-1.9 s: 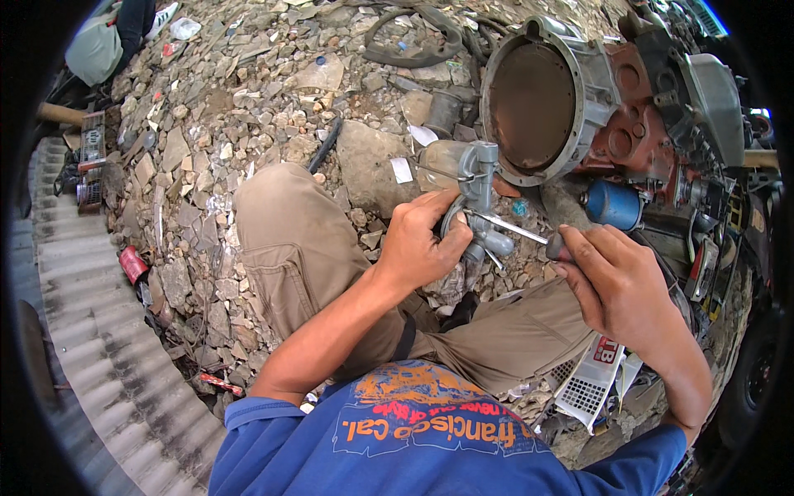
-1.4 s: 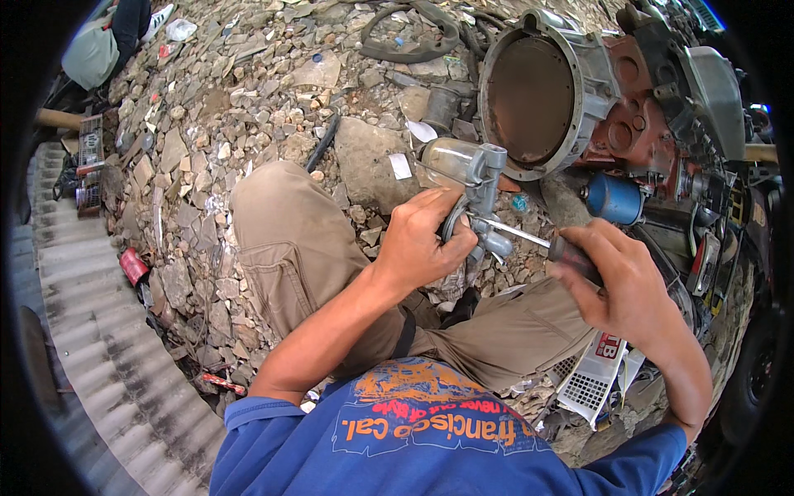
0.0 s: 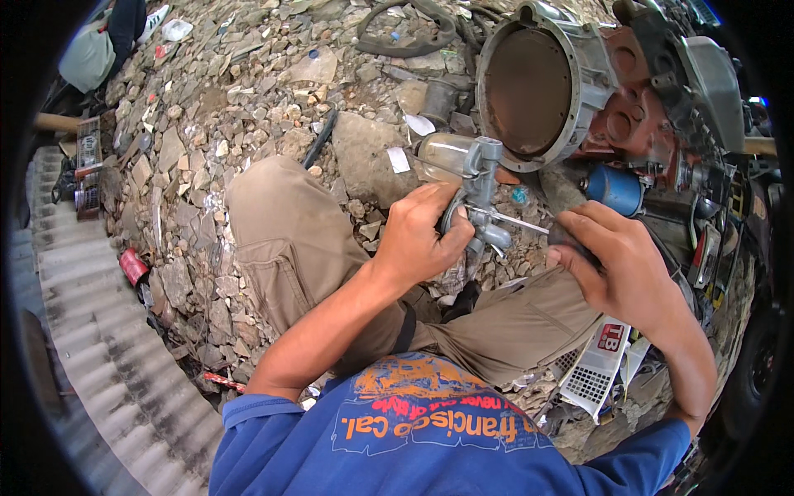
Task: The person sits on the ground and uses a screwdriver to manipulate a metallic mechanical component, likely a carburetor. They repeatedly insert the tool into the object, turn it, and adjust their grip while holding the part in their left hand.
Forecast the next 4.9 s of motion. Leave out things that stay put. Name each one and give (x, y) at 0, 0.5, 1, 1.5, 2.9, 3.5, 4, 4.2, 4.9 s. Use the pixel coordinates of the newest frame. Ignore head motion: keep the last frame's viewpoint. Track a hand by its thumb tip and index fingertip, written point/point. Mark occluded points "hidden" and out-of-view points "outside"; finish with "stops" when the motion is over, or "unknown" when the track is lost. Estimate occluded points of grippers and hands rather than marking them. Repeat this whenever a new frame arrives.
gray metal fuel pump with glass bowl: (473, 193) (474, 193) (476, 195) (478, 193) (426, 173) (421, 178) (421, 180) stops
screwdriver with dark red handle: (551, 233) (551, 231) (552, 234) (551, 236) (507, 169) (503, 173) stops
left hand: (459, 214)/(458, 191) (460, 216)/(460, 192) (467, 222)/(462, 194) (481, 222)/(468, 195) (413, 188)/(408, 179) (407, 190)/(404, 180) (405, 195)/(397, 194) (410, 193)/(401, 193) (413, 194)/(405, 191)
right hand: (562, 260)/(569, 226) (565, 259)/(576, 237) (559, 258)/(572, 231) (556, 252)/(561, 237) (557, 157)/(552, 144) (544, 178)/(552, 150) (539, 185)/(552, 153) (538, 183)/(551, 153) (534, 191)/(552, 151)

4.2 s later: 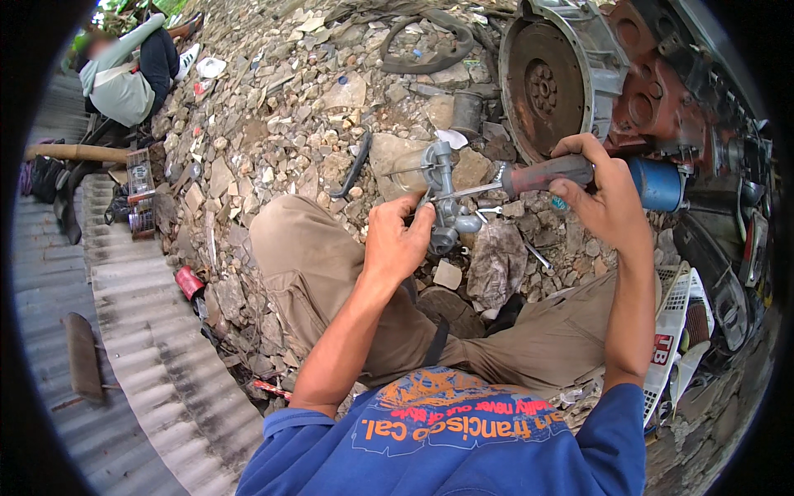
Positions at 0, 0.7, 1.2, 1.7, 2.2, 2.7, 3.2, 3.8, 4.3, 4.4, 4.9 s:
gray metal fuel pump with glass bowl: (440, 195) (442, 197) (444, 198) (443, 198) (444, 198) (442, 197) (447, 187) (450, 174) (482, 216) (486, 227) (485, 213)
screwdriver with dark red handle: (511, 182) (511, 185) (513, 183) (513, 185) (513, 182) (513, 186) (557, 149) (532, 115) (527, 147) (517, 167) (531, 161)
left hand: (428, 207)/(422, 208) (430, 208)/(426, 206) (428, 207)/(424, 200) (427, 206)/(421, 207) (428, 207)/(424, 209) (425, 207)/(421, 204) (429, 192)/(429, 184) (404, 179)/(445, 172) (461, 269)/(476, 211) (455, 284)/(478, 224) (463, 249)/(472, 197)
right hand: (550, 185)/(562, 150) (543, 193)/(561, 147) (547, 183)/(559, 155) (546, 187)/(559, 154) (547, 186)/(560, 151) (545, 188)/(559, 164) (603, 143)/(590, 131) (555, 141)/(530, 125) (516, 172)/(503, 142) (516, 192)/(493, 155) (516, 157)/(504, 157)

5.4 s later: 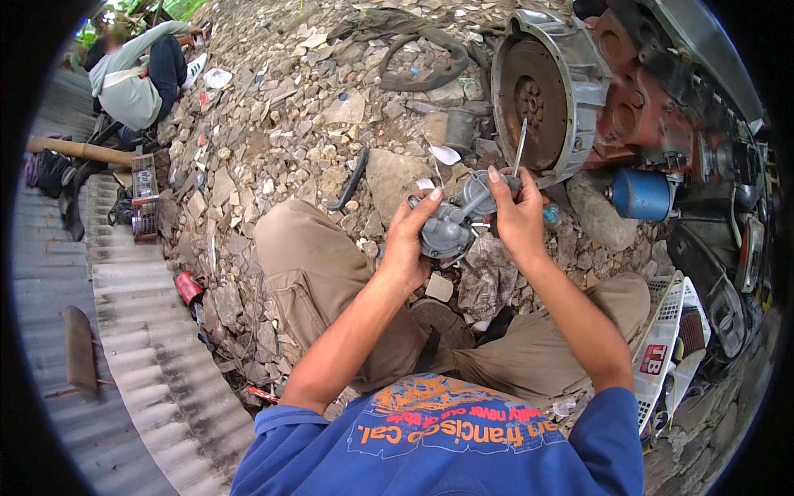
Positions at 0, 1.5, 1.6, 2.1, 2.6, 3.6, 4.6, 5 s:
gray metal fuel pump with glass bowl: (457, 216) (392, 195) (390, 197) (388, 204) (388, 201) (390, 217) stops
screwdriver with dark red handle: (514, 180) (472, 220) (475, 215) (471, 227) (473, 230) (466, 264) (461, 242) (461, 254)
left hand: (430, 191)/(441, 195) (389, 199)/(363, 187) (391, 203)/(363, 189) (394, 221)/(364, 208) (398, 223)/(368, 209) (396, 239)/(373, 220) (387, 224)/(358, 211) (392, 231)/(363, 218)
right hand: (491, 172)/(492, 177) (491, 239)/(476, 203) (494, 234)/(477, 199) (479, 245)/(485, 215) (475, 248)/(482, 223) (469, 253)/(463, 279) (467, 260)/(469, 231) (466, 259)/(469, 264)

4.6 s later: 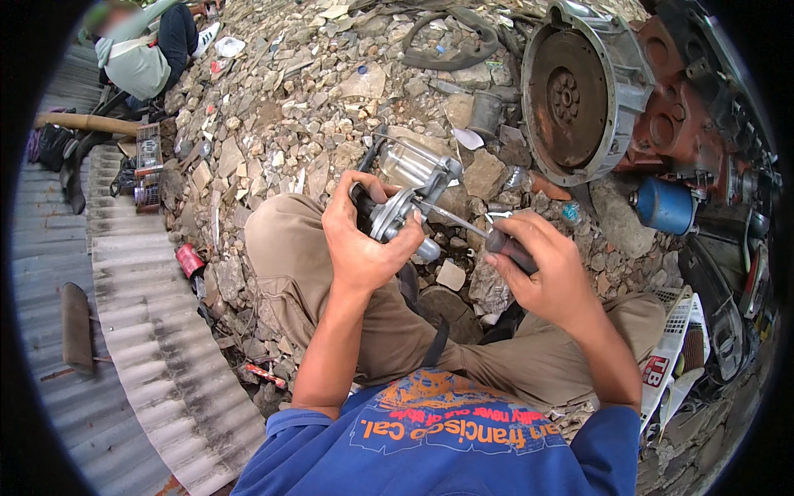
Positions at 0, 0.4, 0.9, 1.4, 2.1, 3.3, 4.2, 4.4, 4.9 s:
screwdriver with dark red handle: (490, 238) (490, 250) (487, 248) (495, 234) (486, 249) (491, 255) (492, 243) (487, 262) (490, 254)
left hand: (413, 212)/(381, 195) (418, 220)/(386, 203) (415, 222)/(384, 206) (418, 223)/(384, 206) (416, 222)/(386, 206) (414, 225)/(386, 204) (416, 226)/(388, 208) stops
right hand: (495, 257)/(501, 228) (495, 257)/(496, 262) (487, 264)/(488, 236) (488, 252)/(503, 222) (479, 271)/(491, 239) (493, 263)/(489, 257) (489, 263)/(499, 229) (485, 270)/(481, 264) (485, 272)/(495, 240)

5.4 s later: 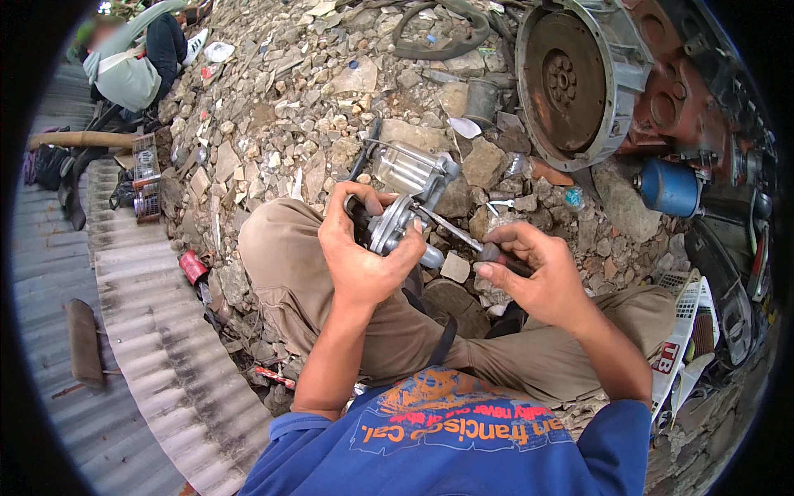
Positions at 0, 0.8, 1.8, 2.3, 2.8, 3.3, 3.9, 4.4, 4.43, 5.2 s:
gray metal fuel pump with glass bowl: (404, 202) (407, 203) (433, 208) (426, 207) (426, 207) (425, 207) (421, 204) (422, 205) (422, 205) (416, 214)
screwdriver with dark red handle: (484, 249) (494, 243) (514, 240) (505, 242) (505, 243) (505, 244) (504, 237) (505, 238) (505, 238) (494, 259)
left hand: (414, 222)/(378, 207) (414, 223)/(384, 205) (407, 198)/(395, 189) (407, 204)/(388, 193) (412, 205)/(386, 193) (416, 207)/(389, 194) (418, 207)/(386, 194) (419, 207)/(389, 194) (419, 207)/(389, 194) (415, 228)/(382, 212)
right hand: (480, 270)/(489, 235) (489, 264)/(504, 232) (524, 260)/(530, 231) (517, 260)/(523, 234) (516, 261)/(522, 239) (517, 262)/(523, 246) (519, 266)/(524, 230) (522, 266)/(526, 229) (522, 267)/(525, 229) (505, 275)/(505, 277)

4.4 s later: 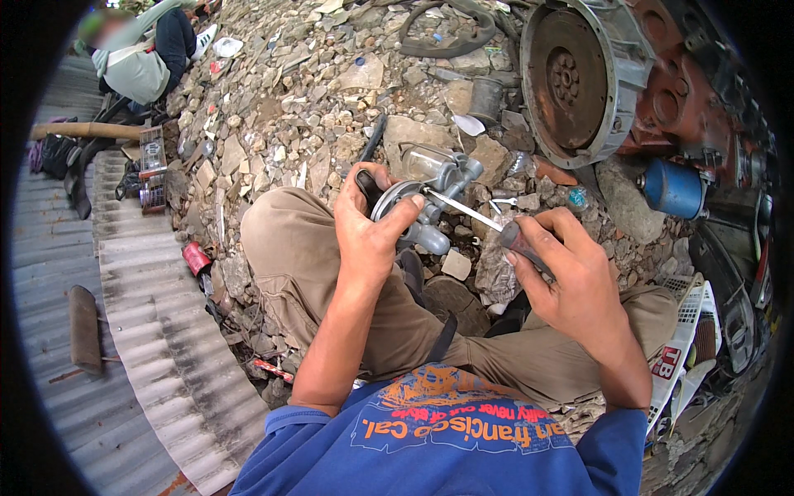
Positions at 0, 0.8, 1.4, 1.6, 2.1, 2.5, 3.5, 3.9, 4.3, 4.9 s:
screwdriver with dark red handle: (504, 231) (492, 252) (490, 240) (490, 242) (494, 241) (495, 239) (487, 239) (492, 233) (482, 256) (486, 259)
left hand: (417, 198)/(388, 184) (413, 219)/(380, 202) (416, 208)/(385, 192) (415, 206)/(382, 190) (415, 205)/(384, 189) (417, 206)/(386, 189) (416, 220)/(386, 202) (413, 216)/(383, 194) (415, 226)/(388, 202) (420, 226)/(391, 204)
right hand: (521, 261)/(524, 222) (502, 268)/(503, 271) (493, 263)/(503, 224) (491, 267)/(501, 227) (494, 267)/(506, 227) (496, 263)/(506, 224) (493, 251)/(498, 228) (493, 254)/(498, 216) (488, 257)/(477, 265) (494, 253)/(487, 267)

